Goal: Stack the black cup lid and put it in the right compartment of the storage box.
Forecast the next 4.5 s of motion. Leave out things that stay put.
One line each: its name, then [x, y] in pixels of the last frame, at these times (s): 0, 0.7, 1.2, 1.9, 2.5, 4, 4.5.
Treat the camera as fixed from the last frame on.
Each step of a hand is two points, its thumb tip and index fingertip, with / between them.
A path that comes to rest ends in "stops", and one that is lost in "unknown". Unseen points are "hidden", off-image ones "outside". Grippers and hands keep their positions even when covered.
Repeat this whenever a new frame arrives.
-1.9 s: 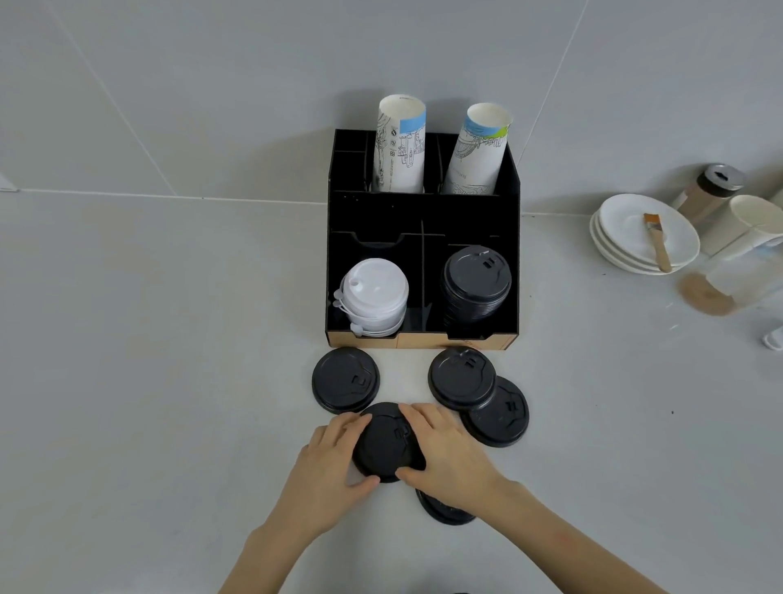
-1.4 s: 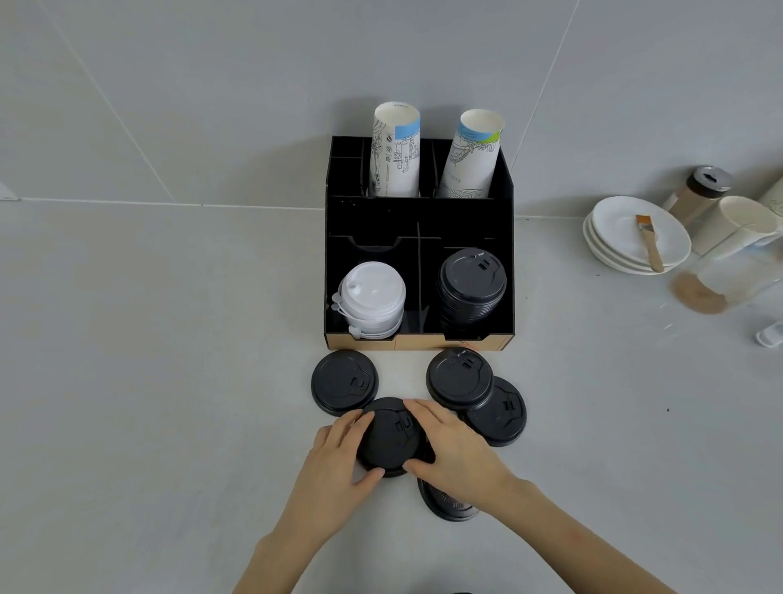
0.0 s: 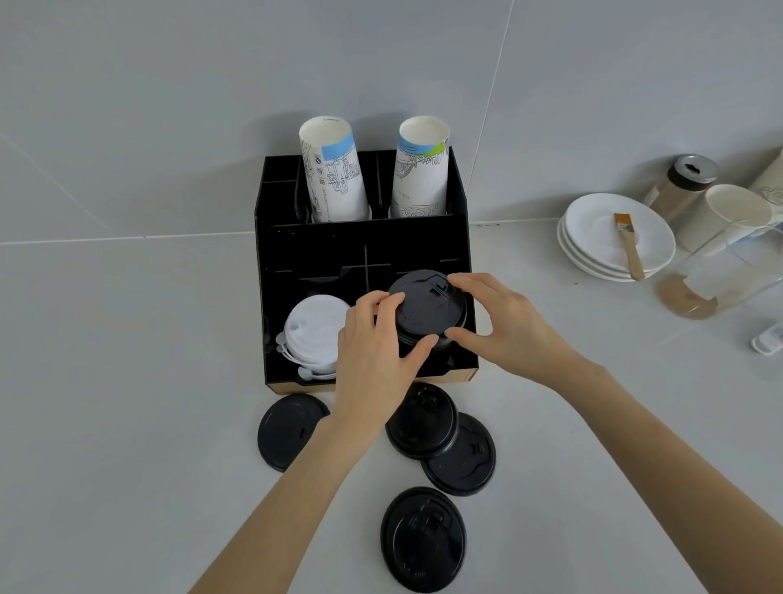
black cup lid: [422, 420] [422, 420] [422, 420] [422, 420] [420, 424] [430, 304] [431, 303]
left hand: [431, 334]/[399, 292] [430, 333]/[406, 291] [414, 348]/[406, 307] [410, 440]/[394, 393] [414, 448]/[395, 395] [418, 331]/[405, 284] [418, 330]/[405, 283]
right hand: [447, 324]/[447, 272] [446, 326]/[445, 276] [457, 322]/[454, 276] [446, 432]/[439, 384] [438, 445]/[437, 395] [449, 328]/[456, 282] [454, 328]/[458, 283]

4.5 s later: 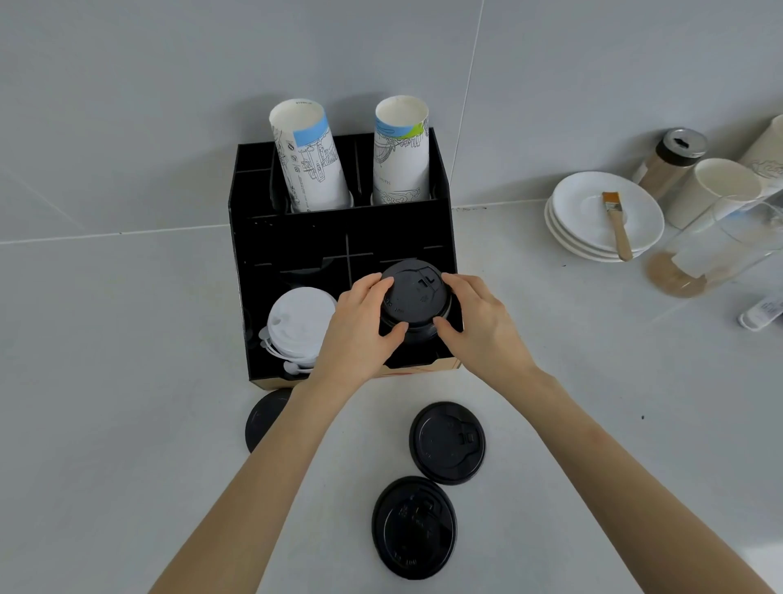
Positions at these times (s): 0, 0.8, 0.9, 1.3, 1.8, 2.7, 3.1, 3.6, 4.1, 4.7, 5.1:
black cup lid: [447, 442] [447, 442] [447, 442] [449, 442] [445, 443] [420, 316] [416, 285] stops
left hand: [403, 319]/[388, 272] [403, 385]/[393, 333] [411, 404]/[402, 351] [434, 462]/[425, 402] [431, 464]/[423, 404] [412, 351]/[386, 292] [408, 317]/[383, 267] [413, 318]/[384, 276] [414, 318]/[386, 272] [392, 368]/[370, 316] [386, 480]/[371, 427]
right hand: [438, 316]/[442, 270] [467, 390]/[468, 342] [469, 411]/[469, 364] [468, 472]/[470, 411] [464, 468]/[464, 411] [448, 343]/[442, 278] [438, 308]/[434, 250] [440, 305]/[430, 253] [443, 311]/[438, 259] [440, 344]/[433, 291] [432, 488]/[420, 421]

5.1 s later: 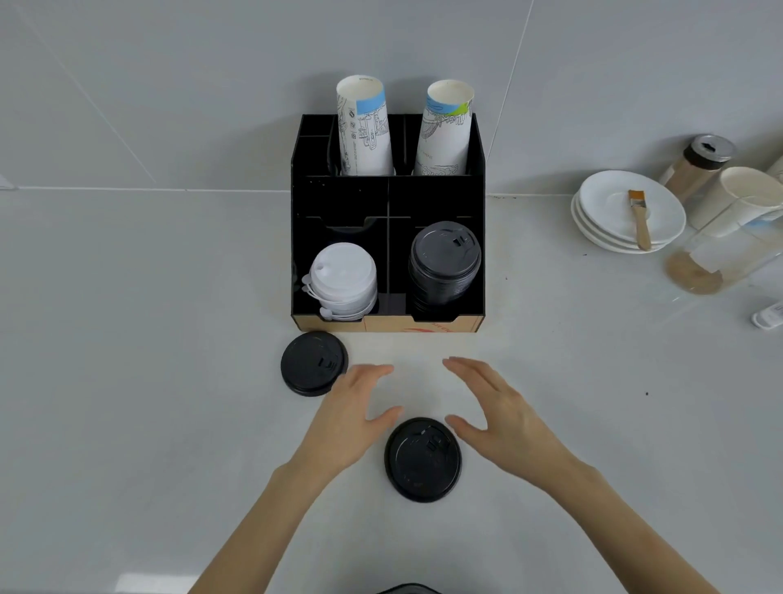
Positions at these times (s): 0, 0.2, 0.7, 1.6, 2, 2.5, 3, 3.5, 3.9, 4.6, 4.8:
black cup lid: [422, 459] [422, 459] [423, 454] [444, 289] [451, 245] stops
left hand: [403, 407]/[395, 363] [410, 449]/[399, 395] [415, 469]/[408, 408] [430, 303]/[421, 252] [438, 263]/[429, 220] [435, 263]/[428, 222] [427, 268]/[420, 222] [343, 302]/[338, 261] [296, 342]/[289, 303] [306, 396]/[297, 350] [313, 403]/[302, 357]
right hand: [444, 415]/[440, 357] [440, 463]/[434, 393] [437, 472]/[431, 406] [462, 305]/[465, 248] [468, 265]/[469, 218] [461, 269]/[468, 227] [455, 267]/[466, 219] [373, 306]/[367, 259] [336, 356]/[329, 315] [332, 388]/[338, 333] [333, 397]/[344, 335]

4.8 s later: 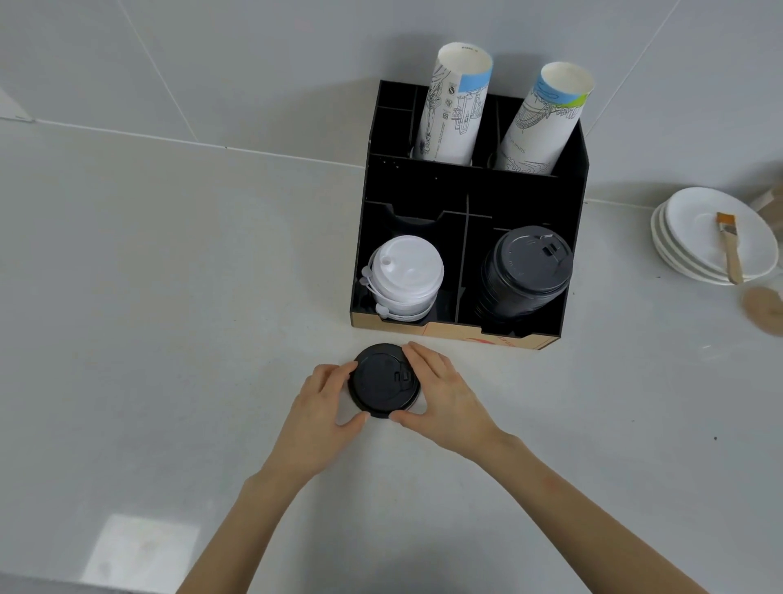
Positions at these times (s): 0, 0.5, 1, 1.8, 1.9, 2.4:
black cup lid: [384, 380] [395, 379] [441, 362] [558, 268] [560, 260] [548, 258]
left hand: [366, 409]/[357, 358] [382, 404]/[367, 353] [428, 388]/[414, 325] [555, 300]/[521, 235] [562, 290]/[522, 230] [545, 285]/[509, 231]
right hand: [389, 406]/[404, 339] [405, 403]/[414, 343] [455, 387]/[460, 319] [571, 298]/[571, 246] [573, 290]/[573, 240] [560, 285]/[559, 238]

